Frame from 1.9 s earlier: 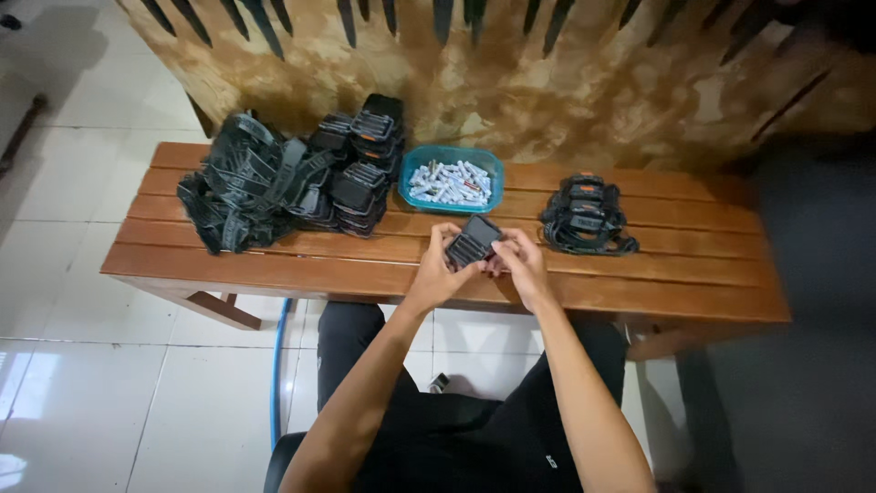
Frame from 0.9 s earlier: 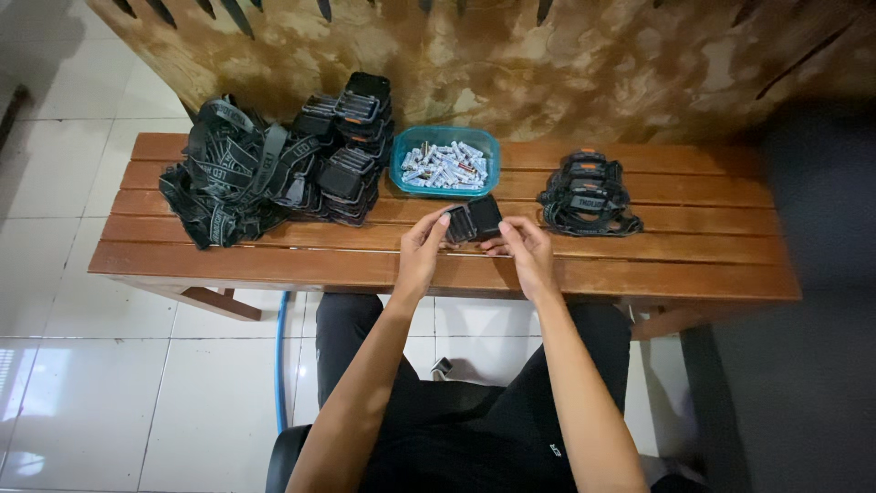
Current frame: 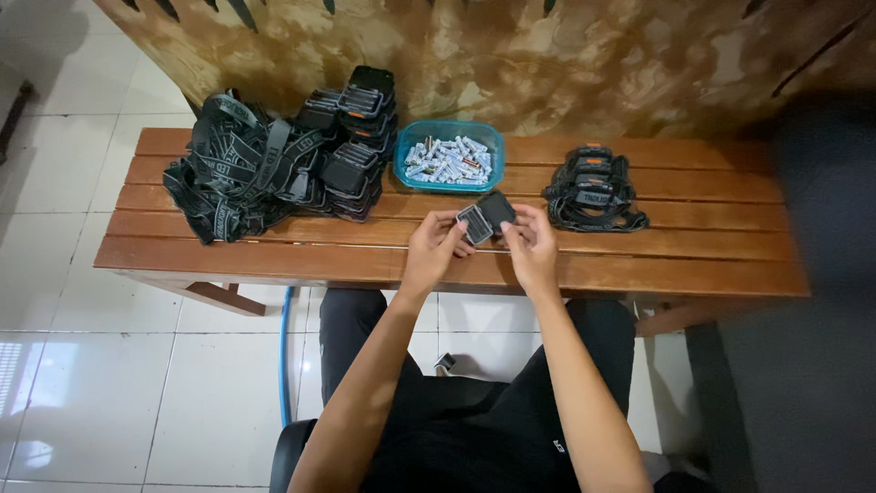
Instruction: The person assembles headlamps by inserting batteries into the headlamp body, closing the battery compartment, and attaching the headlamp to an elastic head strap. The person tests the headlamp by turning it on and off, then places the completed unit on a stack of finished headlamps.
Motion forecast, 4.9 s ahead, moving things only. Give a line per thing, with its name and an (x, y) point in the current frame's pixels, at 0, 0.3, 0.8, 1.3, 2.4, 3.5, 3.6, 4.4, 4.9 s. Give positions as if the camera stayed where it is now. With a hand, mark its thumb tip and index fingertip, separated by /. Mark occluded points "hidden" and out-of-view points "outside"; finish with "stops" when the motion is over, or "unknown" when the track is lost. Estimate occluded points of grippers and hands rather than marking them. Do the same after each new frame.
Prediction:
white AAA battery: hidden hidden hidden hidden hidden (490, 178) (517, 186) (529, 225) (519, 229)
left hand: (464, 224)/(460, 214) (488, 247)/(464, 204) (474, 240)/(465, 211) (473, 248)/(461, 205) (484, 257)/(457, 222) (482, 260)/(464, 215) (485, 265)/(468, 214) (491, 253)/(479, 221) (488, 259)/(480, 217)
right hand: (504, 225)/(515, 206) (504, 227)/(512, 215) (507, 230)/(507, 228) (505, 232)/(510, 225) (496, 232)/(500, 221) (492, 186)/(495, 181) (517, 191)/(520, 188) (529, 230)/(532, 209) (516, 229)/(525, 214)

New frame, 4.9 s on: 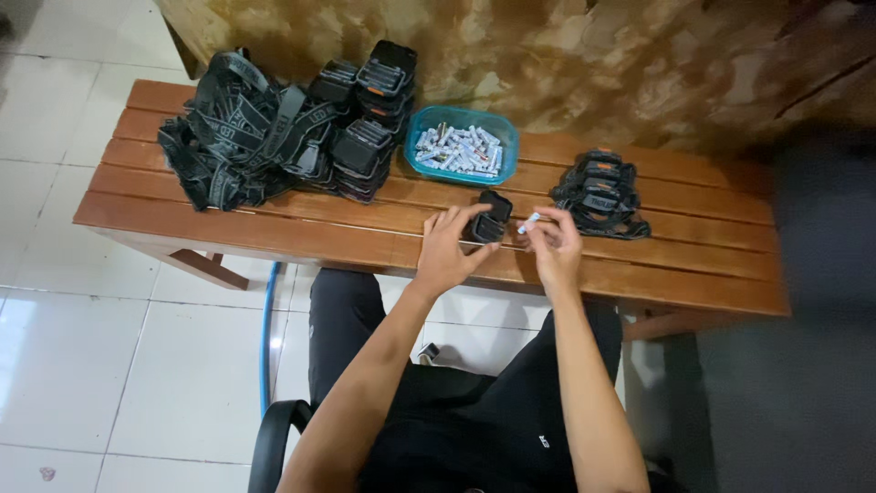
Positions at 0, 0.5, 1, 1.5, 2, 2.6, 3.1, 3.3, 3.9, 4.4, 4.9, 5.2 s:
white AAA battery: (528, 223) (505, 226) (488, 211) (492, 209) (491, 212) (489, 215) (489, 216) (489, 222) (485, 228) (482, 224) (479, 221) (476, 221)
left hand: (496, 250)/(493, 207) (480, 239)/(479, 197) (480, 240)/(486, 192) (488, 240)/(484, 194) (488, 240)/(486, 196) (487, 240)/(483, 197) (505, 241)/(477, 207) (488, 223)/(478, 211) (482, 217)/(468, 239) (479, 232)/(460, 186) (488, 250)/(465, 192) (486, 247)/(461, 193)
right hand: (526, 223)/(536, 208) (506, 226)/(513, 215) (492, 214)/(490, 204) (492, 215)/(491, 204) (493, 216)/(492, 211) (497, 218)/(497, 215) (509, 219)/(508, 211) (507, 221)/(504, 213) (491, 231)/(498, 215) (493, 224)/(498, 208) (513, 187)/(513, 185) (482, 168)/(484, 167)

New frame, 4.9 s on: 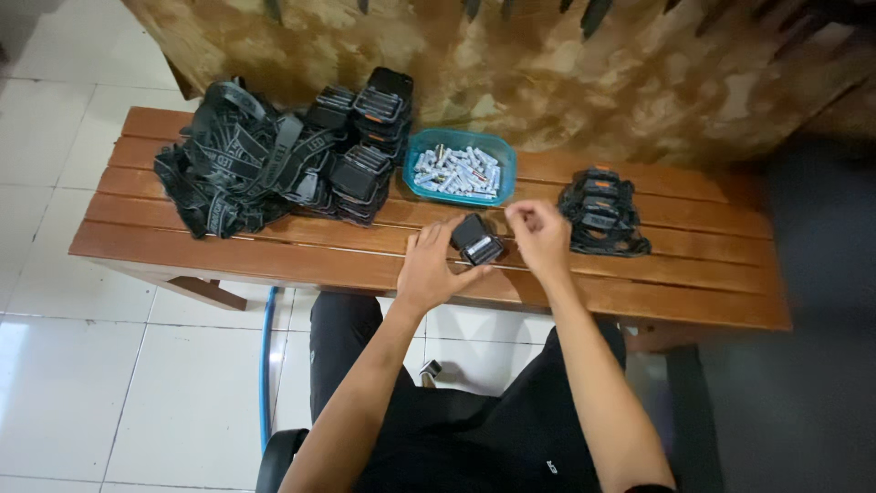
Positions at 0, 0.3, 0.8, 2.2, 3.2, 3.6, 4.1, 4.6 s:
white AAA battery: hidden hidden hidden (526, 245) (495, 244) (481, 248) stops
left hand: (489, 274)/(464, 216) (487, 271)/(460, 217) (485, 271)/(460, 218) (462, 250)/(453, 226) (478, 245)/(477, 230) (476, 238)/(481, 231) stops
right hand: (512, 210)/(512, 207) (481, 190)/(482, 189) (479, 193)/(479, 187) (523, 245)/(532, 234) (499, 240)/(503, 234) (484, 244)/(488, 238) (483, 248)/(484, 241) (484, 249)/(482, 242)

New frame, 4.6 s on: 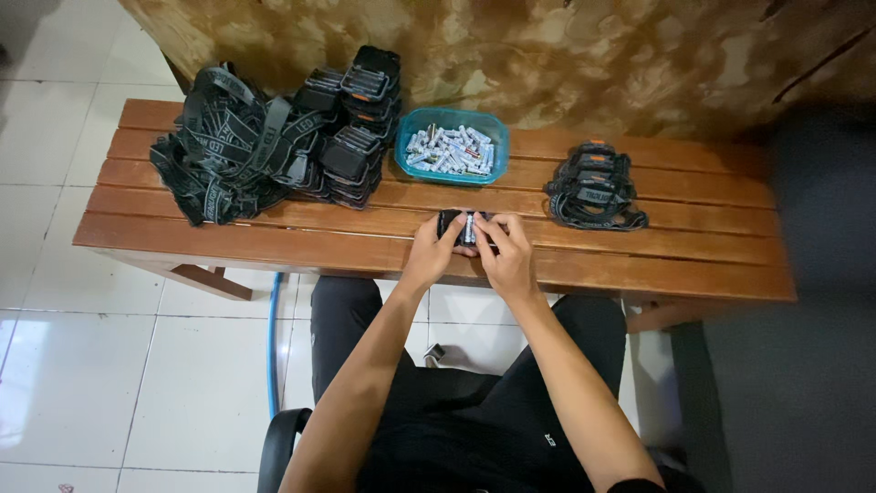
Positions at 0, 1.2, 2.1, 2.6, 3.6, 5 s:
black headlamp body: (463, 227) (469, 220) (480, 210) (468, 216) stops
white AAA battery: (467, 229) (474, 221) (483, 214) (468, 222) stops
white AAA battery: (471, 229) (481, 224) (487, 220) (468, 229) stops
left hand: (466, 214)/(474, 215) (467, 213)/(466, 216) (461, 213)/(460, 203) (453, 207)/(453, 186) (452, 209)/(447, 212) (437, 168)/(439, 161)
right hand: (476, 226)/(473, 220) (485, 227)/(485, 218) (490, 223)/(496, 209) (470, 249)/(485, 219) (472, 247)/(482, 224) (507, 222)/(507, 219)

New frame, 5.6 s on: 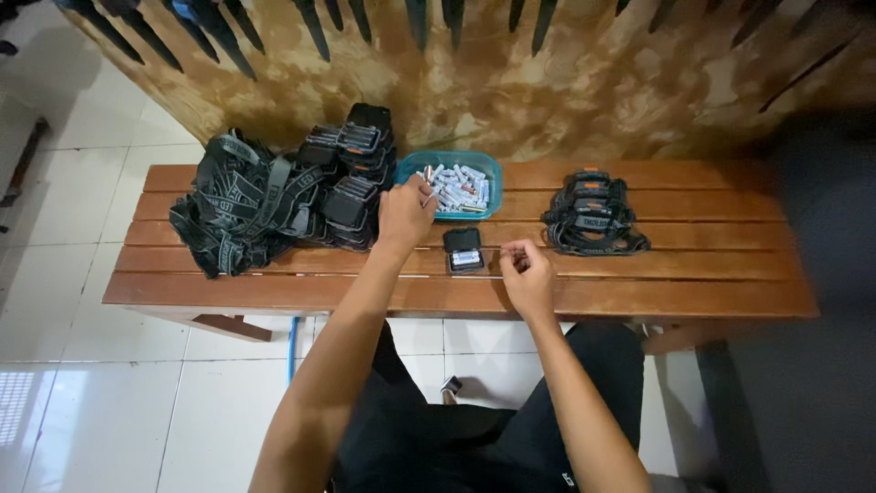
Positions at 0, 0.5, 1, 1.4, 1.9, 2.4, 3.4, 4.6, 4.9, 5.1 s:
dark metallic AAA battery: hidden hidden hidden (468, 205) (488, 253) (490, 254) (508, 247) (506, 257) (492, 259) (461, 255)
left hand: (434, 201)/(427, 196) (471, 187)/(474, 191) (450, 161)/(452, 158) (461, 197)/(474, 197) (466, 253)/(481, 246) (481, 256)/(476, 244) (483, 273)/(450, 237) (458, 274)/(454, 231) (458, 271)/(456, 225) (460, 272)/(454, 222)
right hand: (506, 254)/(505, 249) (508, 255)/(506, 250) (508, 254)/(506, 249) (505, 254)/(504, 248) (505, 252)/(503, 248) (518, 245)/(498, 246) (505, 251)/(507, 240) (512, 246)/(519, 245) (496, 252)/(503, 245) (464, 249)/(470, 244)

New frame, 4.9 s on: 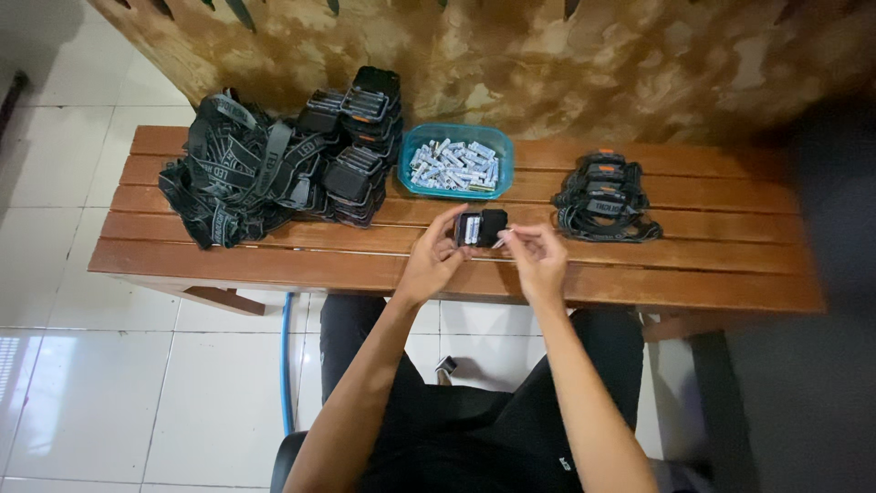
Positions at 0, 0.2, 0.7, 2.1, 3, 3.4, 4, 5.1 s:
black headlamp body: (482, 229) (480, 226) (474, 234) (486, 245) (478, 240) (478, 242) (478, 240) (474, 246)
white AAA battery: (476, 230) (474, 222) hidden hidden (473, 237) (472, 240) (471, 238) (466, 249)
white AAA battery: (469, 230) (467, 227) hidden hidden (467, 235) (466, 240) (465, 238) (461, 248)
dark metallic AAA battery: (501, 241) (471, 236) (459, 235) hidden (458, 236) (458, 239) (458, 237) (454, 248)
left hand: (465, 252)/(466, 204) (468, 253)/(464, 201) (463, 255)/(460, 209) (472, 244)/(470, 217) (458, 231)/(462, 218) (464, 238)/(457, 225) (459, 230)/(461, 220) (471, 244)/(451, 235)
right hand: (506, 234)/(514, 228) (474, 230)/(480, 225) (463, 228)/(464, 222) (472, 229)/(470, 216) (484, 236)/(488, 214) (483, 237)/(487, 215) (485, 234)/(488, 214) (482, 241)/(480, 221)

